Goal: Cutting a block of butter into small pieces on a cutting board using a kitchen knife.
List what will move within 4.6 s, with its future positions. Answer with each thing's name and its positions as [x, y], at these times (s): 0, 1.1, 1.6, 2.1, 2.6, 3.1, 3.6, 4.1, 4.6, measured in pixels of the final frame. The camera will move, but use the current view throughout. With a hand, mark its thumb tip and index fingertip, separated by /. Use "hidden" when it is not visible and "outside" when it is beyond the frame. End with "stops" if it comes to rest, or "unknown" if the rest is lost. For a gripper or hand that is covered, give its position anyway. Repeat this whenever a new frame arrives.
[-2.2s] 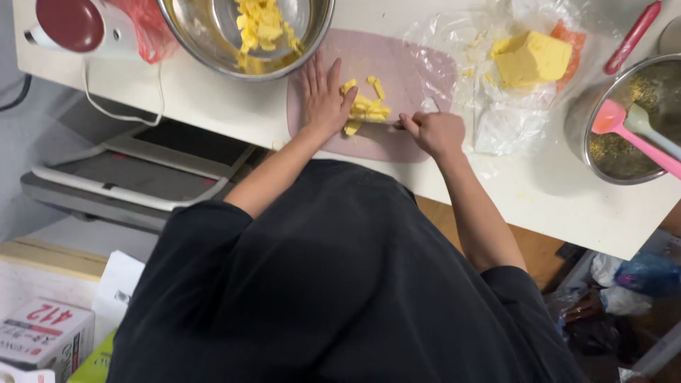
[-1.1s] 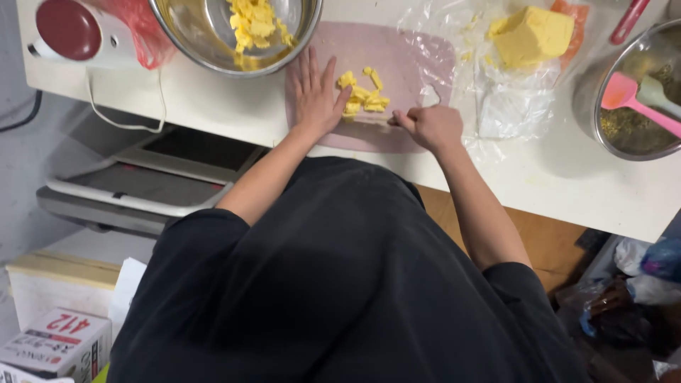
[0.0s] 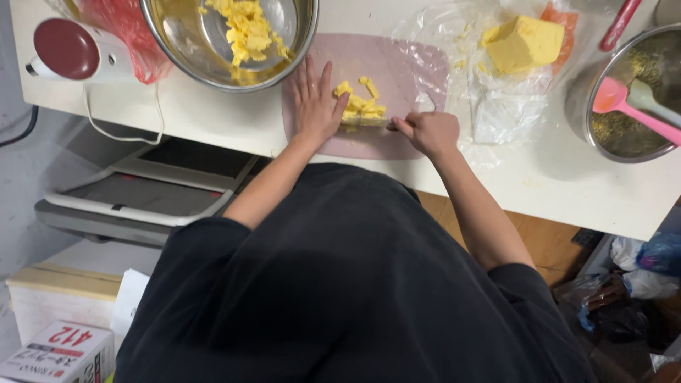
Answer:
kitchen knife: [375, 123] [372, 116] [375, 92] [368, 69] [370, 62] [371, 65] [369, 61] [356, 51] [359, 55]
left hand: [347, 94]/[326, 62] [348, 85]/[329, 53] [344, 82]/[323, 51] [341, 81]/[315, 54] [342, 73]/[313, 46] [341, 80]/[319, 56] [344, 80]/[323, 55] [334, 71]/[313, 51] [329, 72]/[314, 52]
right hand: [394, 120]/[407, 129] [392, 114]/[408, 123] [394, 77]/[420, 81] [380, 39]/[405, 42] [385, 33]/[404, 42] [386, 42]/[408, 42] [379, 35]/[390, 41] [364, 21]/[383, 14] [362, 33]/[397, 20]

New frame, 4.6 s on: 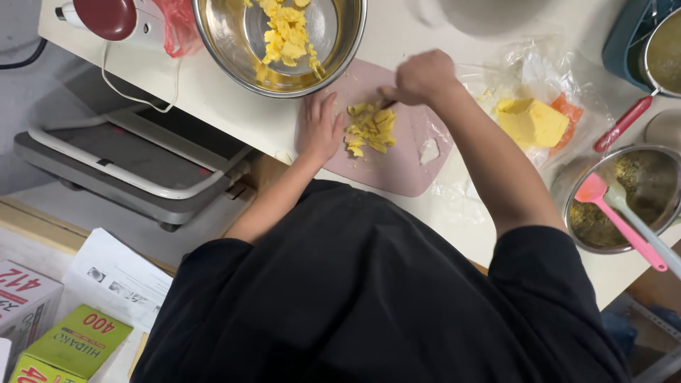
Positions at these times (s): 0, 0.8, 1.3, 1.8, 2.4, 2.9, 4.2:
kitchen knife: [372, 110] [396, 152] [399, 150] [414, 163] [443, 180] [461, 183] [444, 155]
pink cutting board: [375, 128] [375, 128] [375, 128] [387, 138] [410, 153] [417, 141] [406, 159]
left hand: [342, 115]/[334, 93] [410, 109]/[413, 93] [416, 113]/[423, 84] [342, 130]/[328, 109] [365, 144]/[353, 126] [447, 110]/[444, 101] [388, 121]/[389, 113]
right hand: [381, 93]/[416, 91] [408, 168]/[405, 187] [405, 166]/[404, 180] [431, 197]/[417, 210] [463, 206]/[455, 227] [470, 219]/[455, 235] [463, 189]/[453, 205]

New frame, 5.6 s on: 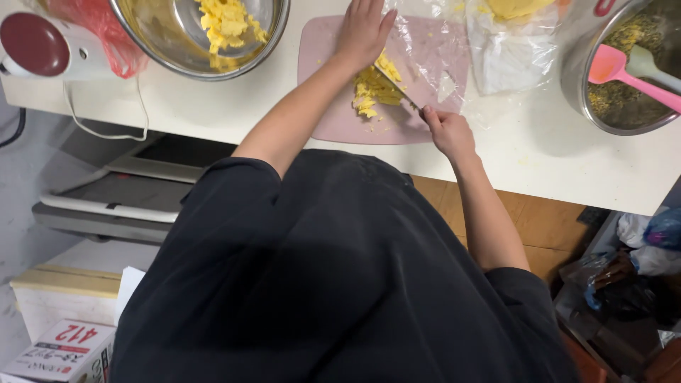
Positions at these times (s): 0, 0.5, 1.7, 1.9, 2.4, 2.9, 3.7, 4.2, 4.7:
kitchen knife: [399, 88] [399, 91] [404, 92] [405, 87] [403, 85] [399, 91] [400, 92] [402, 105] [399, 114]
left hand: [393, 18]/outside [388, 25]/outside [376, 42]/[359, 7] [376, 37]/[359, 3] [375, 25]/outside [364, 39]/[347, 11] [372, 48]/[361, 15] [378, 81]/[374, 42] [373, 91]/[367, 51]
right hand: [426, 109]/[425, 120] [423, 104]/[428, 119] [426, 93]/[437, 107] [429, 93]/[437, 105] [425, 87]/[431, 99] [420, 94]/[431, 102] [421, 97]/[432, 110] [419, 112]/[435, 121] [415, 120]/[436, 131]

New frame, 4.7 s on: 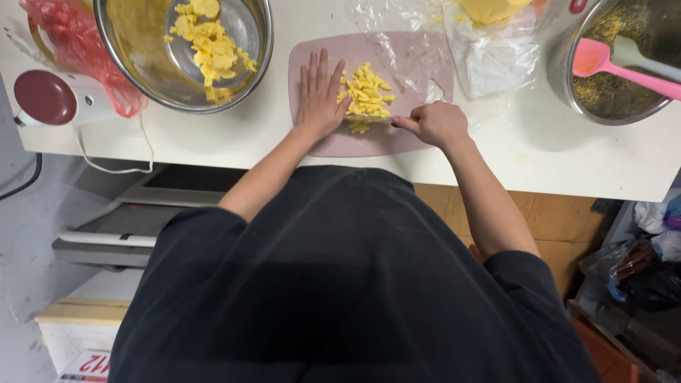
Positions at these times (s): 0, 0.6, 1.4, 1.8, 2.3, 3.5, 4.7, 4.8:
kitchen knife: [377, 120] [379, 121] [381, 119] [381, 115] [381, 117] [369, 133] [371, 115] [370, 112]
left hand: [350, 100]/[339, 62] [403, 65]/[398, 31] [409, 67]/[409, 30] [405, 62]/[401, 23] [392, 58]/[383, 23] [354, 74]/[338, 42] [342, 68]/[326, 40] [343, 66]/[326, 37]
right hand: [392, 124]/[416, 133] [394, 139]/[395, 153] [394, 139]/[395, 158] [393, 136]/[394, 153] [396, 135]/[401, 150] [387, 145]/[399, 153] [387, 118]/[407, 129] [389, 116]/[407, 126]

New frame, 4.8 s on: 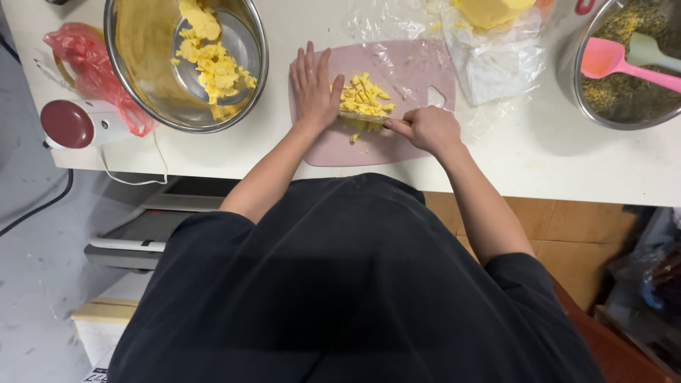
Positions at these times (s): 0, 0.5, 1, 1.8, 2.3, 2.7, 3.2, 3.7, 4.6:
kitchen knife: [370, 119] [373, 108] [372, 100] [372, 89] [373, 88] [374, 85] [368, 91] [368, 101] [362, 110]
left hand: [341, 74]/[325, 46] [348, 58]/[331, 27] [344, 48]/[323, 20] [347, 44]/[325, 14] [345, 43]/[324, 16] [349, 36]/[325, 8] [351, 38]/[330, 7] [350, 36]/[332, 5] [364, 48]/[351, 9]
right hand: [389, 123]/[409, 132] [393, 112]/[410, 123] [389, 101]/[402, 113] [391, 94]/[408, 106] [389, 93]/[412, 99] [393, 86]/[415, 100] [387, 97]/[407, 113] [386, 108]/[400, 127] [380, 127]/[389, 143]

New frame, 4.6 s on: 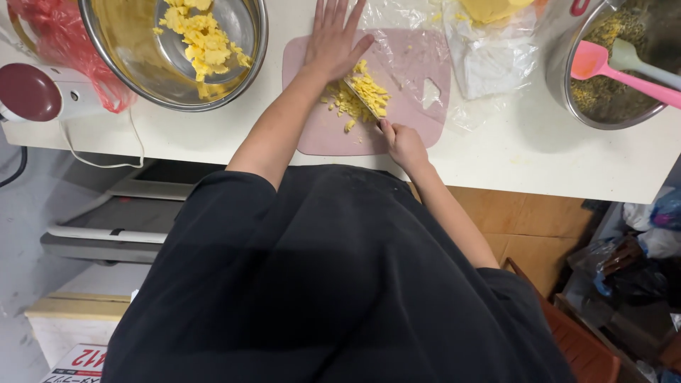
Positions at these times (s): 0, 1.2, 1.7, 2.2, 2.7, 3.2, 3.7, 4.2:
kitchen knife: [365, 103] [370, 127] [360, 134] [358, 135] [360, 134] [361, 132] [359, 128] [362, 125]
left hand: [371, 39]/outside [352, 82]/[339, 44] [340, 93]/[324, 58] [336, 88]/[319, 54] [338, 90]/[321, 55] [345, 87]/[330, 51] [345, 81]/[331, 46] [345, 76]/[329, 42]
right hand: [383, 121]/[390, 138] [388, 138]/[407, 151] [377, 138]/[395, 148] [374, 137]/[391, 145] [376, 138]/[393, 149] [376, 138]/[395, 147] [376, 137]/[392, 147] [378, 131]/[397, 145]

